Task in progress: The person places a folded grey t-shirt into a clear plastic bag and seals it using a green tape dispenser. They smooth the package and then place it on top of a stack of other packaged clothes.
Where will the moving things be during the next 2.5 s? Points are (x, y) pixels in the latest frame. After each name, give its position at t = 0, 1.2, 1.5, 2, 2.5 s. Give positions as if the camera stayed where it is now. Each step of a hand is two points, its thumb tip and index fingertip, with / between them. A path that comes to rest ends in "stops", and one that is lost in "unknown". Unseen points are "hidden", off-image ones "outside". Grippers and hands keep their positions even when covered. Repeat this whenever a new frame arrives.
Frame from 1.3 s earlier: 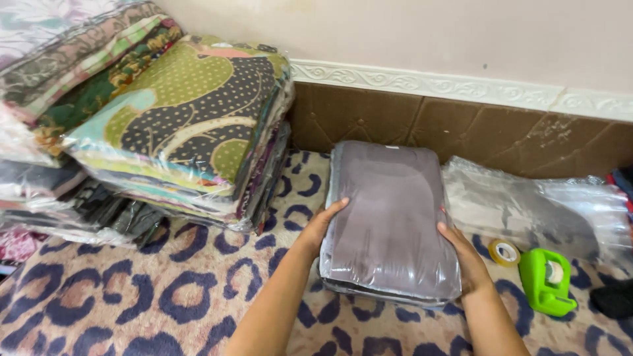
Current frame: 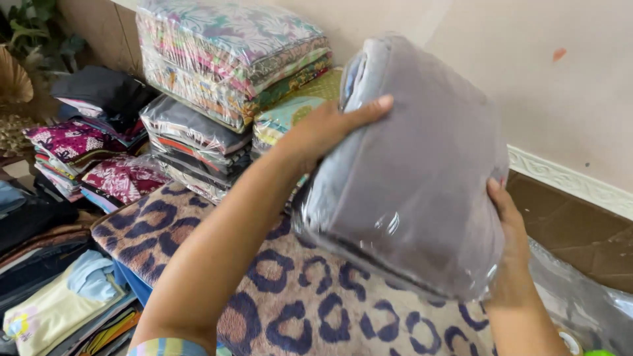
grey clothes in clear plastic bag: (410, 168) (332, 91) (331, 88) (330, 86) (328, 82)
left hand: (388, 106)/(382, 115) (207, 40)/(159, 12) (205, 46)/(158, 24) (204, 51)/(161, 31) (203, 47)/(159, 31)
right hand: (491, 185)/(482, 181) (401, 65)/(402, 71) (408, 58)/(412, 74) (409, 54)/(422, 73) (402, 44)/(423, 63)

